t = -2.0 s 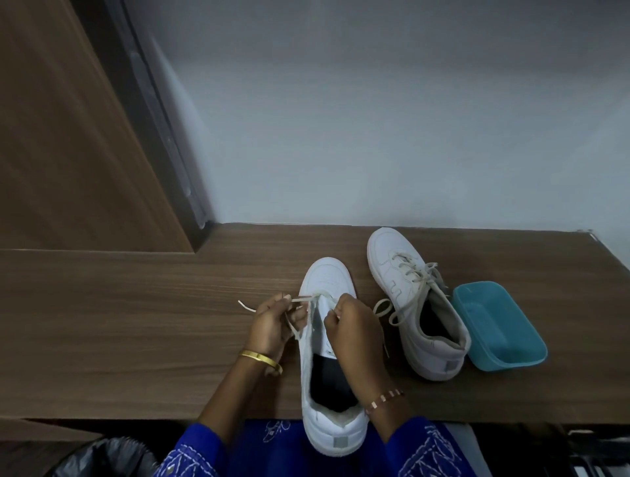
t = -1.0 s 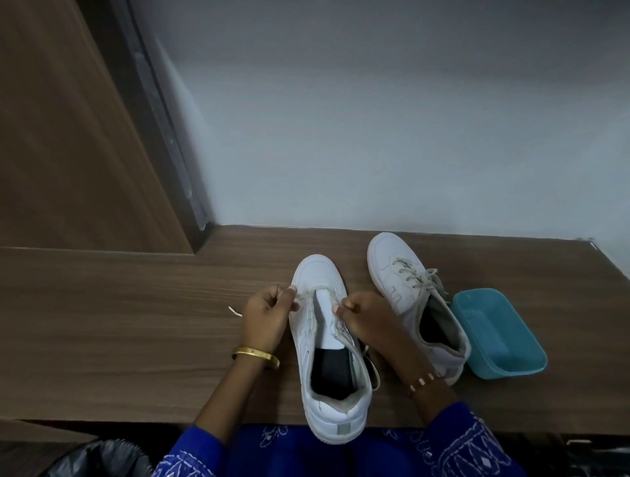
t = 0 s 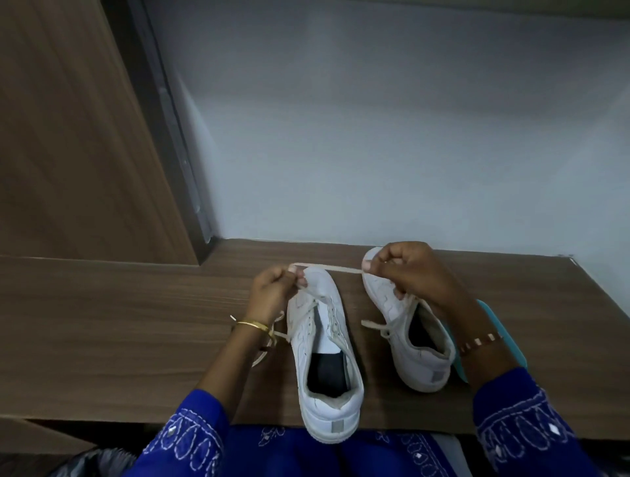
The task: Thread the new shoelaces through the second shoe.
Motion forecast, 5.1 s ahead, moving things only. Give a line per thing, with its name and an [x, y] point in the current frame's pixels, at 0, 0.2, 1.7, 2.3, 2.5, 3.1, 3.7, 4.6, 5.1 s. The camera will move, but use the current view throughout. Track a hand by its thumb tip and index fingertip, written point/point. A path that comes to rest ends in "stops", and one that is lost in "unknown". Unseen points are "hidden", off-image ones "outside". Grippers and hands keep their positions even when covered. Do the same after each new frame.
cream shoelace: [307, 280] [303, 285] [301, 282] [306, 298] [302, 279] [295, 291] [288, 295] [287, 292] [275, 302]
left hand: [294, 268]/[301, 276] [270, 285]/[278, 286] [281, 235]/[290, 235] [316, 308]/[310, 312] [311, 297]/[312, 277] [314, 307]/[312, 314] [297, 317]/[286, 330] [288, 308]/[293, 313] [237, 302]/[226, 291]
right hand: [360, 261]/[372, 271] [383, 255]/[389, 261] [365, 267]/[369, 295] [370, 287]/[359, 282] [362, 291]/[352, 289] [335, 305]/[333, 299] [323, 306]/[319, 309] [316, 314]/[324, 305] [323, 316]/[339, 307]

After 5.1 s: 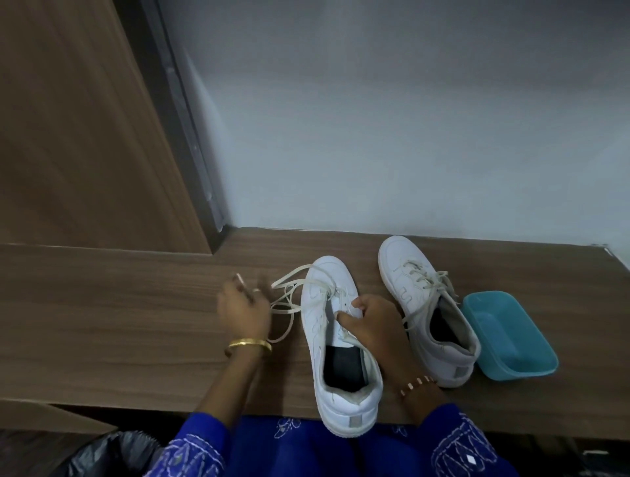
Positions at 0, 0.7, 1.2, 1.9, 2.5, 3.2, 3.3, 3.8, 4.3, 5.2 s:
cream shoelace: [289, 292] [295, 294] [293, 289] [272, 292] [287, 300] [287, 301] [286, 305] [269, 304] [261, 306] [306, 311]
left hand: [250, 293]/[240, 281] [261, 290]/[261, 291] [312, 318]/[315, 318] [313, 306]/[322, 302] [270, 292]/[273, 302] [271, 294]/[276, 308] [270, 299]/[273, 317] [313, 297]/[316, 292] [304, 290]/[302, 312] [306, 275]/[320, 280]
right hand: [339, 308]/[355, 299] [346, 307]/[362, 307] [345, 308]/[360, 306] [346, 307]/[361, 308] [347, 308]/[362, 308] [344, 313]/[367, 325] [345, 314]/[367, 326] [345, 313]/[365, 329] [345, 314]/[365, 327] [324, 302]/[320, 298]

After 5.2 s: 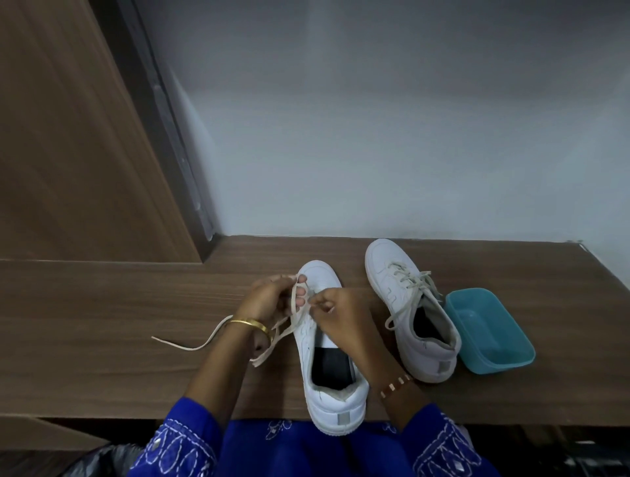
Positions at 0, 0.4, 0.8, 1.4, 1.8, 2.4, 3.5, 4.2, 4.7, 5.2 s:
cream shoelace: [293, 314] [289, 309] [294, 294] [316, 294] [288, 303] [313, 302] [306, 315] [303, 309] [261, 338] [256, 339]
left hand: [293, 279]/[306, 283] [281, 281]/[286, 274] [269, 295]/[274, 285] [322, 275]/[336, 279] [261, 272]/[271, 283] [311, 276]/[319, 295] [313, 284]/[313, 286] [310, 296]/[314, 306] [326, 291]/[329, 291] [324, 299]/[320, 304]
right hand: [311, 304]/[307, 301] [302, 293]/[308, 309] [400, 204]/[392, 221] [331, 250]/[328, 270] [358, 261]/[367, 283] [355, 243]/[352, 258] [334, 301]/[344, 307] [334, 299]/[334, 293] [334, 289]/[335, 293] [326, 311]/[338, 301]

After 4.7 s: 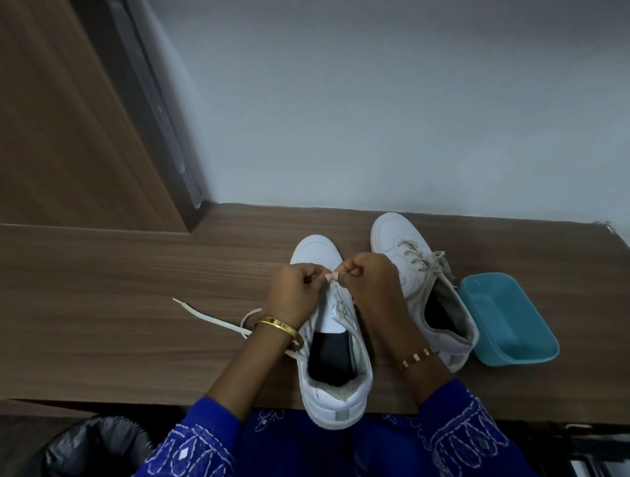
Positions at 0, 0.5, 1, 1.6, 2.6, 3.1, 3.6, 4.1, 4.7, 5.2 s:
cream shoelace: [252, 323] [246, 323] [247, 325] [249, 324] [251, 326] [251, 326] [252, 327] [332, 284] [332, 282] [319, 286]
left hand: [327, 272]/[331, 272] [325, 280]/[320, 286] [328, 274]/[322, 279] [331, 282]/[329, 288] [333, 291]/[341, 295] [333, 275]/[331, 280] [330, 281]/[329, 287] [329, 295]/[315, 280] [313, 315]/[314, 293] [316, 311]/[318, 299]
right hand: [336, 269]/[337, 274] [326, 295]/[340, 283] [344, 293]/[348, 300] [344, 293]/[347, 293] [342, 291]/[348, 287] [344, 291]/[350, 288] [347, 276]/[344, 284] [423, 222]/[423, 228] [429, 241]/[420, 246] [360, 276]/[358, 290]

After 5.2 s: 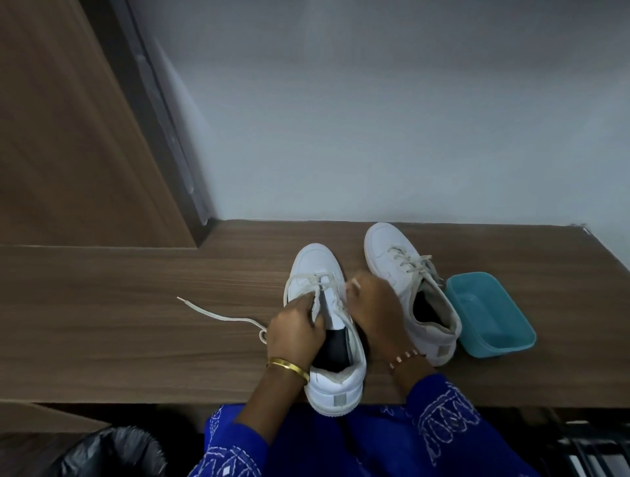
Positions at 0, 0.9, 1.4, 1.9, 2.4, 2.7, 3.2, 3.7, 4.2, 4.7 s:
cream shoelace: [317, 290] [328, 286] [325, 285] [325, 285] [311, 284] [308, 288] [301, 298] [281, 306] [303, 296] [276, 313]
left hand: [315, 311]/[317, 302] [311, 308]/[310, 288] [308, 306]/[310, 285] [305, 306]/[309, 292] [296, 299]/[299, 313] [295, 304]/[301, 305] [290, 290]/[303, 302] [235, 302]/[239, 294] [293, 305]/[300, 300] [229, 297]/[220, 287]
right hand: [354, 279]/[353, 292] [425, 241]/[421, 245] [345, 282]/[339, 244] [354, 281]/[353, 284] [334, 288]/[322, 281] [318, 291]/[317, 297] [312, 288]/[308, 294] [319, 314]/[338, 310] [317, 306]/[334, 304] [325, 308]/[346, 317]

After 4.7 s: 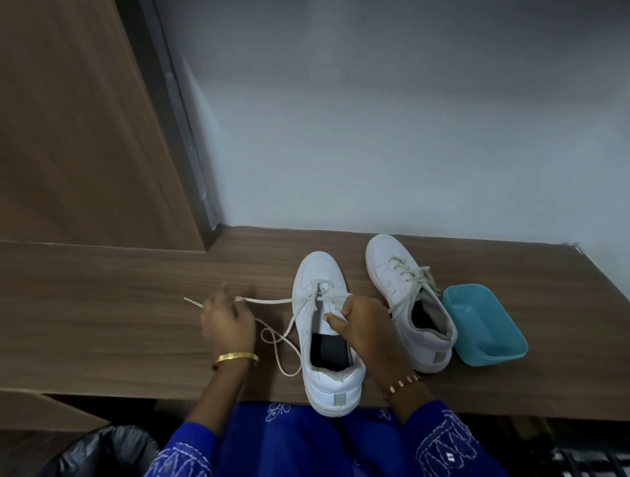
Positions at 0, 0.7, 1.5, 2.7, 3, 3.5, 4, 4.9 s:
cream shoelace: [281, 315] [280, 316] [245, 330] [251, 333] [283, 331] [270, 319] [269, 306] [269, 300]
left hand: [237, 297]/[228, 288] [256, 298]/[256, 297] [298, 300]/[296, 295] [298, 311]/[300, 304] [285, 292]/[286, 295] [279, 274]/[267, 300] [272, 271]/[278, 275] [241, 262]/[245, 248]
right hand: [328, 311]/[348, 321] [327, 314]/[341, 318] [330, 316]/[344, 319] [327, 316]/[343, 322] [328, 317]/[343, 323] [325, 318]/[348, 325] [283, 301]/[283, 297] [282, 284]/[297, 303]

